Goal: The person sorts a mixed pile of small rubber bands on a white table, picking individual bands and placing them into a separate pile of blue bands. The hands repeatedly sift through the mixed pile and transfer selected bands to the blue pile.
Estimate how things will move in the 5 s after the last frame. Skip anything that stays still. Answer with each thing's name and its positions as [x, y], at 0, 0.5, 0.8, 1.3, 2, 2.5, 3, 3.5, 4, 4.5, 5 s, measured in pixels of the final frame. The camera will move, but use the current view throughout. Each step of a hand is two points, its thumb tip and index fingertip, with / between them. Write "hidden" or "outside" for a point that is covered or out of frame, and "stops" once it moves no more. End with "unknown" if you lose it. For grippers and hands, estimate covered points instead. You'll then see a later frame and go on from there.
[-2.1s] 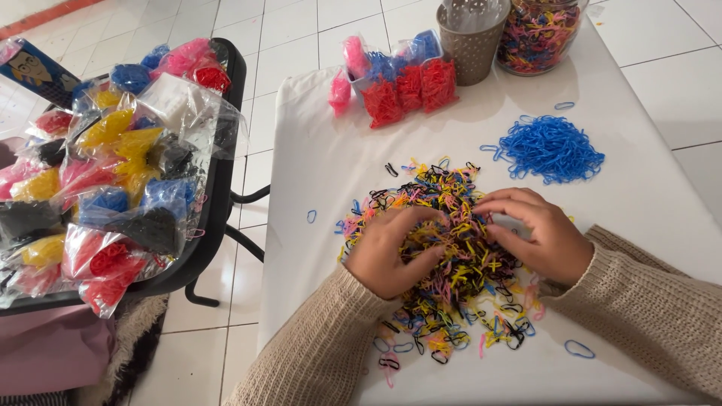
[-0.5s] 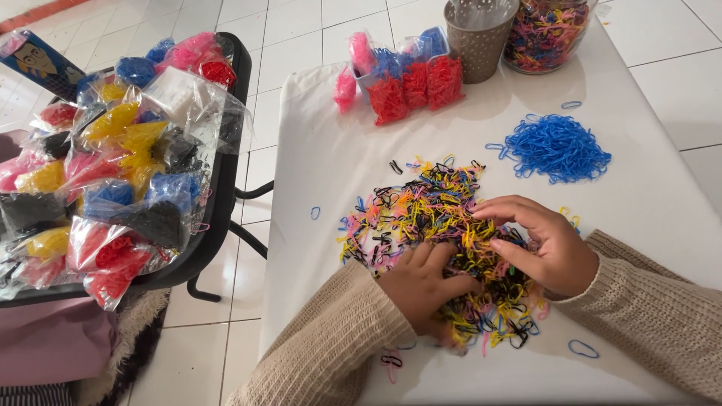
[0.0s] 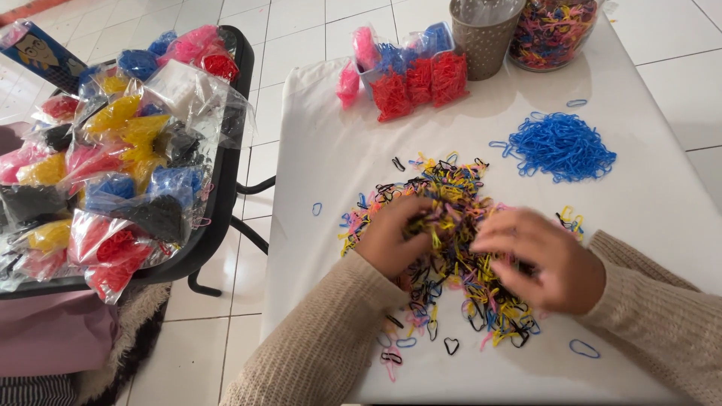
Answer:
pile of mixed-color rubber bands: [449, 242] [443, 230] [439, 221] [444, 223] [448, 229] [449, 229] [446, 221] [450, 225] [448, 223] [447, 229] [448, 229]
left hand: [424, 235]/[433, 207] [399, 343]/[406, 270] [430, 287]/[418, 260] [416, 229]/[423, 223] [439, 283]/[447, 261] [440, 268]/[440, 261] [449, 245]/[449, 236] [453, 237]/[448, 240] [456, 241]/[452, 242] [435, 225]/[430, 215] [435, 242]/[432, 243]
right hand: [495, 261]/[476, 249] [458, 342]/[428, 336] [460, 281]/[458, 272] [455, 304]/[443, 284] [482, 239]/[474, 222] [503, 234]/[483, 229] [467, 243]/[464, 228] [483, 234]/[475, 229] [491, 241]/[476, 240] [493, 234]/[488, 235] [491, 238]/[495, 236]

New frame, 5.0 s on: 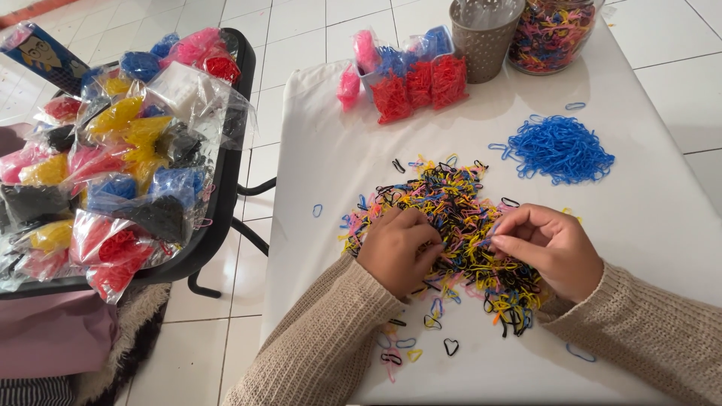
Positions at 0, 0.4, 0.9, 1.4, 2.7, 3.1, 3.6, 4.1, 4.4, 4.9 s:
small bunch of blue rubber bands: [486, 241] [475, 259] [473, 259] [494, 234] [483, 237] [471, 255] [512, 214] [555, 172] hidden hidden
left hand: [439, 244]/[436, 245] [463, 257]/[457, 256] [475, 264]/[468, 263] [460, 247]/[448, 243] [466, 253]/[465, 243] [466, 266]/[458, 247] [466, 260]/[469, 259] [445, 254]/[460, 237] [480, 279]/[489, 272] [434, 245]/[434, 244]
right hand: [495, 241]/[500, 238] [484, 255]/[472, 253] [479, 266]/[469, 253] [503, 229]/[498, 225] [487, 246]/[478, 232] [482, 262]/[468, 249] [472, 266]/[465, 261] [555, 154]/[555, 156] [576, 142]/[561, 131] [474, 295]/[454, 256]

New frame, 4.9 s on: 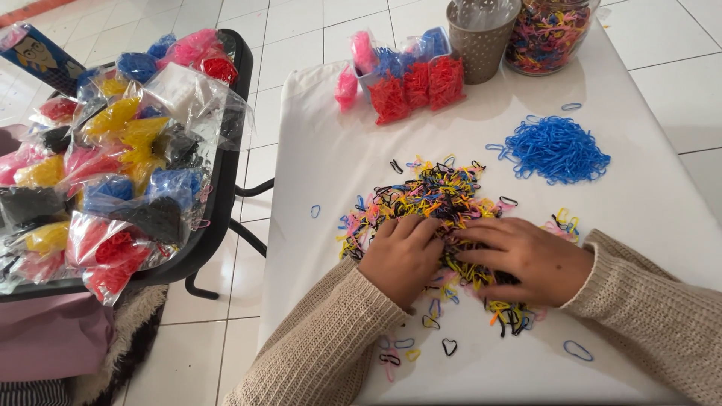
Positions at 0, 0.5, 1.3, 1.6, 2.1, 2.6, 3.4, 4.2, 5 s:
left hand: [436, 246]/[436, 244] [432, 248]/[442, 242] [452, 261]/[461, 249] [465, 267]/[466, 252] [458, 259]/[464, 241] [454, 257]/[462, 238] [454, 249]/[458, 232] [433, 239]/[450, 216] [445, 254]/[441, 249]
right hand: [476, 296]/[456, 257] [492, 239]/[477, 233] [479, 260]/[482, 257] [481, 272]/[468, 247] [488, 246]/[483, 230] [492, 243]/[486, 237] [479, 267]/[477, 255] [485, 248]/[483, 244] [488, 241]/[482, 236]

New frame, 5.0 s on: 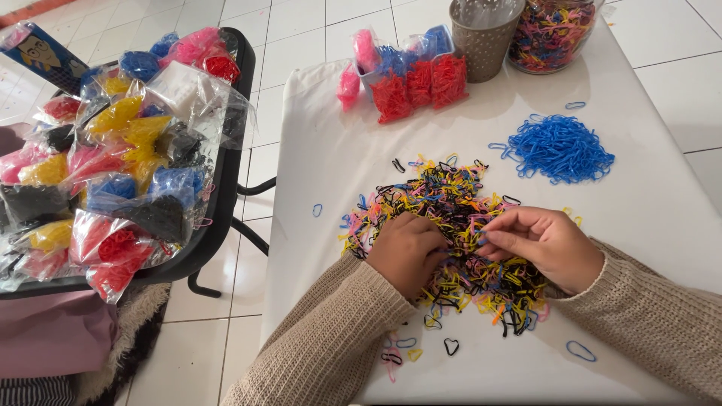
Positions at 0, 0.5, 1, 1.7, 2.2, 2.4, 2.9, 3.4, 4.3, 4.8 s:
small bunch of blue rubber bands: [483, 239] [481, 250] [476, 255] [477, 252] [489, 241] [496, 237] [499, 251] [503, 247] [509, 239] [475, 259]
left hand: [447, 252]/[442, 248] [461, 256]/[457, 251] [468, 264]/[468, 253] [470, 259]/[468, 251] [468, 254]/[468, 250] [468, 257]/[465, 250] [475, 266]/[469, 257] [474, 275]/[464, 255] [478, 277]/[478, 261] [472, 265]/[476, 256]
right hand: [491, 240]/[484, 235] [495, 251]/[477, 240] [478, 268]/[473, 251] [484, 252]/[477, 247] [495, 242]/[482, 238] [502, 236]/[486, 233] [492, 239]/[492, 245] [473, 275]/[470, 267] [512, 224]/[515, 225] [480, 266]/[480, 255]

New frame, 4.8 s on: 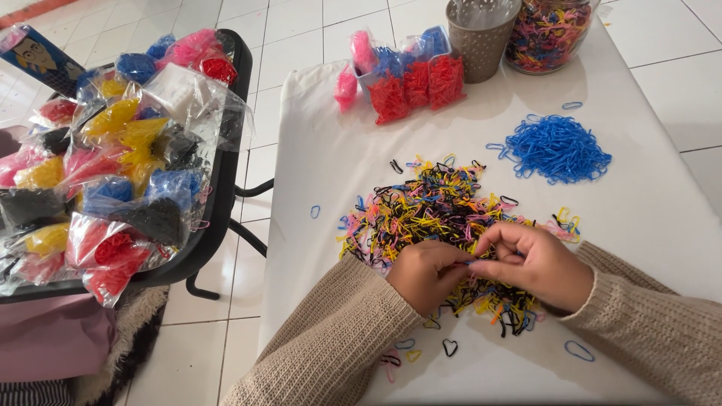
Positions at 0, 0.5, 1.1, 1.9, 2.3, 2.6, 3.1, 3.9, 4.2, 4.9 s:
pile of mixed-color rubber bands: [446, 230] [446, 230] [446, 230] [446, 230] [469, 227] [475, 222] [455, 225] [449, 231] [457, 235] [468, 239]
small bunch of blue rubber bands: [474, 261] [474, 264] [512, 245] [535, 221] hidden hidden hidden hidden hidden hidden
left hand: [471, 266]/[475, 257] [472, 266]/[475, 260] [474, 264]/[479, 253] [466, 252]/[474, 250] [461, 242]/[477, 237] [485, 280]/[482, 222] [454, 260]/[422, 189] [419, 210]/[386, 160] [440, 230]/[432, 173] [453, 248]/[458, 194]
right hand: [479, 267]/[479, 257] [475, 270]/[475, 260] [523, 259]/[515, 237] [523, 201]/[523, 207] [586, 127]/[574, 119] [596, 144]/[570, 123] [484, 266]/[463, 230] [483, 233]/[464, 209] [482, 234]/[464, 215] [497, 221]/[483, 215]

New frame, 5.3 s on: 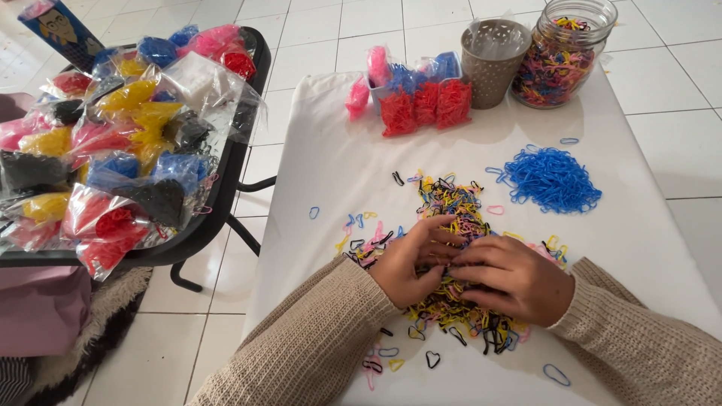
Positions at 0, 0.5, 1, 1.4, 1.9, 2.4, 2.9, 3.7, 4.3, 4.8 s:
left hand: [441, 268]/[453, 217] [459, 273]/[458, 252] [451, 262]/[446, 247] [445, 256]/[443, 254] [451, 254]/[454, 251] [459, 264]/[458, 254] [457, 262]/[454, 252] [452, 258]/[449, 247] [457, 264]/[455, 253] [461, 271]/[459, 255]
right hand: [460, 295]/[452, 275] [477, 254]/[472, 249] [480, 248]/[478, 245] [474, 256]/[476, 256] [493, 264]/[488, 259] [484, 252]/[476, 237] [485, 250]/[475, 244] [489, 243]/[488, 246] [484, 263]/[475, 260] [476, 266]/[465, 264]

